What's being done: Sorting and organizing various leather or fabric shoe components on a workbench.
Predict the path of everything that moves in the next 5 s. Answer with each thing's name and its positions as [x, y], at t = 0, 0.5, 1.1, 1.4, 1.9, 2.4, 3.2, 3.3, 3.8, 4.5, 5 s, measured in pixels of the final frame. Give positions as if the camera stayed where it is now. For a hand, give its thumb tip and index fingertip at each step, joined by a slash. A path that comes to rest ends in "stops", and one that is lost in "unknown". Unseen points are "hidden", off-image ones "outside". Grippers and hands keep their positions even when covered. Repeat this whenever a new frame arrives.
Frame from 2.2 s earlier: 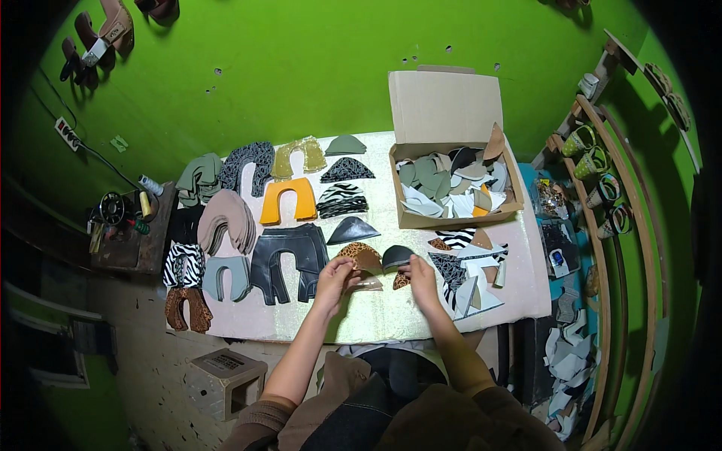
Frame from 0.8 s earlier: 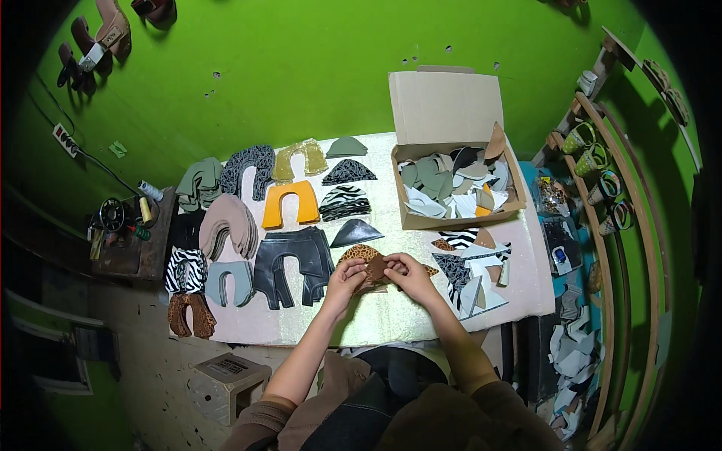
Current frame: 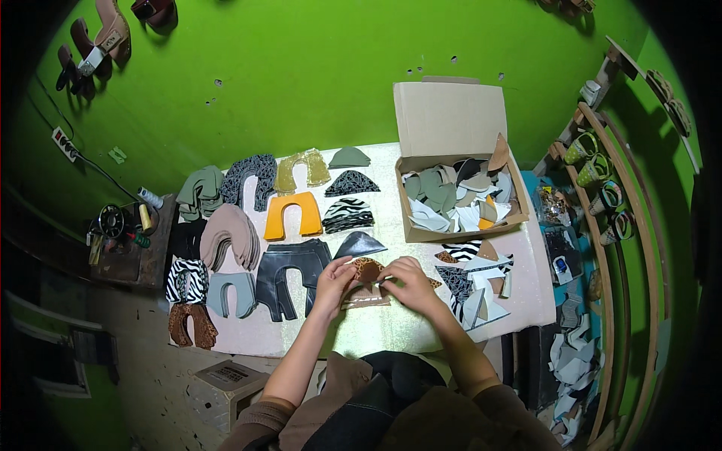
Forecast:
leopard-print half-moon piece with brown back: [369, 272] [368, 271] [365, 275] [374, 282] [379, 289] [379, 289] [369, 287] [368, 291] [360, 264] [364, 264] [360, 270]
leopard-print half-moon piece with black back: hidden hidden hidden hidden [389, 290] [392, 289] [375, 290] [378, 297] [367, 271] [369, 272] hidden
right hand: [384, 285]/[382, 280] [380, 280]/[376, 275] [385, 277]/[380, 271] [383, 273]/[380, 267] [382, 272]/[381, 265] [380, 272]/[377, 266] [377, 278]/[368, 266] [378, 285]/[368, 270] [375, 266]/[373, 258] [375, 281]/[370, 258] [397, 278]/[390, 261]

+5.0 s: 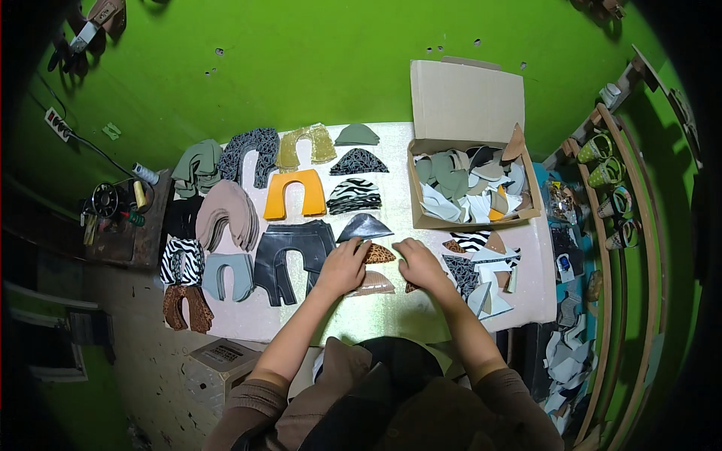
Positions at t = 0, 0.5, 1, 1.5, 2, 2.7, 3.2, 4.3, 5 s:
leopard-print half-moon piece with brown back: [412, 286] [416, 280] [392, 282] [376, 263] [378, 267] [377, 264] [379, 267] [360, 262] [369, 257]
leopard-print half-moon piece with black back: hidden [416, 279] [394, 282] [380, 262] [386, 269] [379, 264] [381, 267] [391, 257] [379, 273]
left hand: [364, 264]/[369, 242] [398, 289]/[401, 271] [381, 270]/[383, 265] [370, 263]/[373, 259] [373, 264]/[374, 258] [376, 264]/[376, 256] [378, 268]/[376, 258] [354, 257]/[354, 253] [362, 260]/[359, 255]
right hand: [401, 264]/[395, 245] [421, 281]/[421, 270] [391, 272]/[392, 257] [379, 271]/[380, 263] [389, 261]/[385, 258] [381, 267]/[381, 263] [381, 266]/[380, 265] [396, 258]/[398, 259] [381, 260]/[379, 246]

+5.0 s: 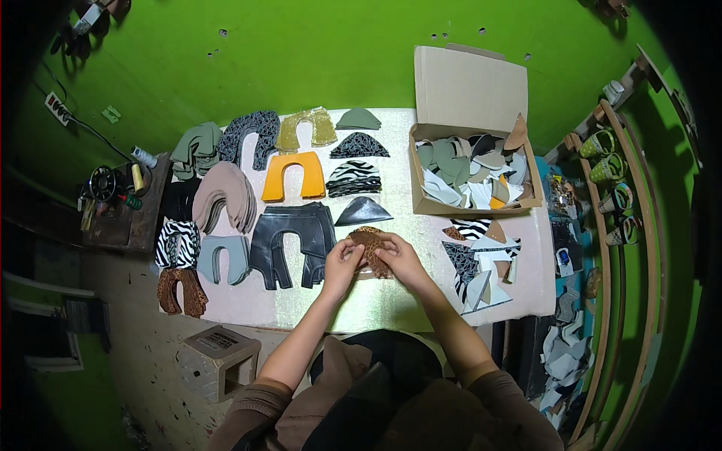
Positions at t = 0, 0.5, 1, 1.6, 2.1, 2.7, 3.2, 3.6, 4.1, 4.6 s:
leopard-print half-moon piece with black back: [378, 258] [364, 239] [372, 240] hidden hidden hidden hidden hidden hidden hidden
leopard-print half-moon piece: [452, 233] [452, 233] [452, 233] [452, 233] [452, 233] [456, 240] [459, 246] [461, 250] [435, 252] [370, 236]
left hand: [361, 245]/[358, 240] [356, 250]/[352, 229] [360, 254]/[358, 230] [356, 248]/[356, 229] [356, 258]/[358, 245] [407, 251]/[406, 244] [433, 255]/[431, 250] [449, 257]/[439, 242] [424, 254]/[422, 253] [360, 243]/[353, 244]
right hand: [380, 245]/[379, 231] [373, 233]/[366, 223] [377, 251]/[377, 227] [372, 252]/[366, 228] [389, 257]/[378, 242] [450, 234]/[445, 229] [450, 234]/[445, 230] [456, 241]/[457, 236] [443, 256]/[441, 252] [387, 238]/[389, 234]

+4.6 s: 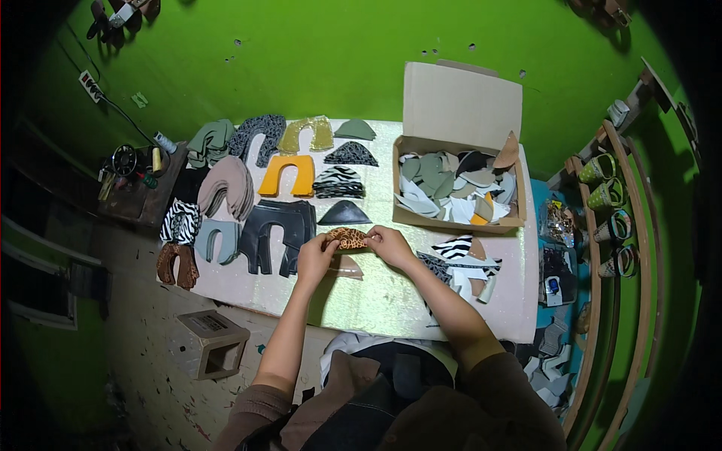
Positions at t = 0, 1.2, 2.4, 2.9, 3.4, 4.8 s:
olive green half-moon piece: hidden hidden hidden hidden [444, 291] [456, 279]
left hand: [338, 243]/[333, 243] [339, 252]/[345, 229] [335, 250]/[337, 237] [413, 284]/[411, 275] [438, 297]/[431, 291] [445, 281]/[444, 274]
right hand: [365, 242]/[369, 240] [358, 252]/[353, 230] [359, 254]/[362, 236] [426, 279]/[419, 270] [449, 294]/[443, 282] [458, 275]/[460, 264]

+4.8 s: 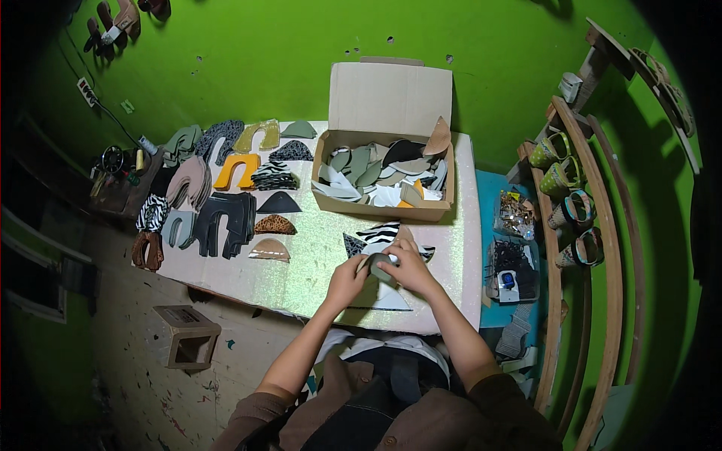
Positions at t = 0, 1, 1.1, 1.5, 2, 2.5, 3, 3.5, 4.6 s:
olive green half-moon piece: [379, 265] [311, 233] [303, 225] [283, 157] [297, 132] [300, 135] [297, 130] stops
left hand: [367, 266]/[368, 260] [289, 232]/[292, 243] [283, 223]/[286, 235] [267, 160]/[265, 166] [283, 136]/[281, 136] [287, 138]/[285, 135] [318, 134]/[320, 130] [344, 162]/[348, 158] [345, 179]/[353, 182]
right hand: [382, 261]/[385, 250] [327, 232]/[329, 231] [320, 225]/[322, 221] [299, 159]/[297, 155] [309, 136]/[309, 136] [318, 140]/[313, 141] [343, 130]/[341, 132] [367, 180]/[359, 177] [374, 161]/[376, 167]

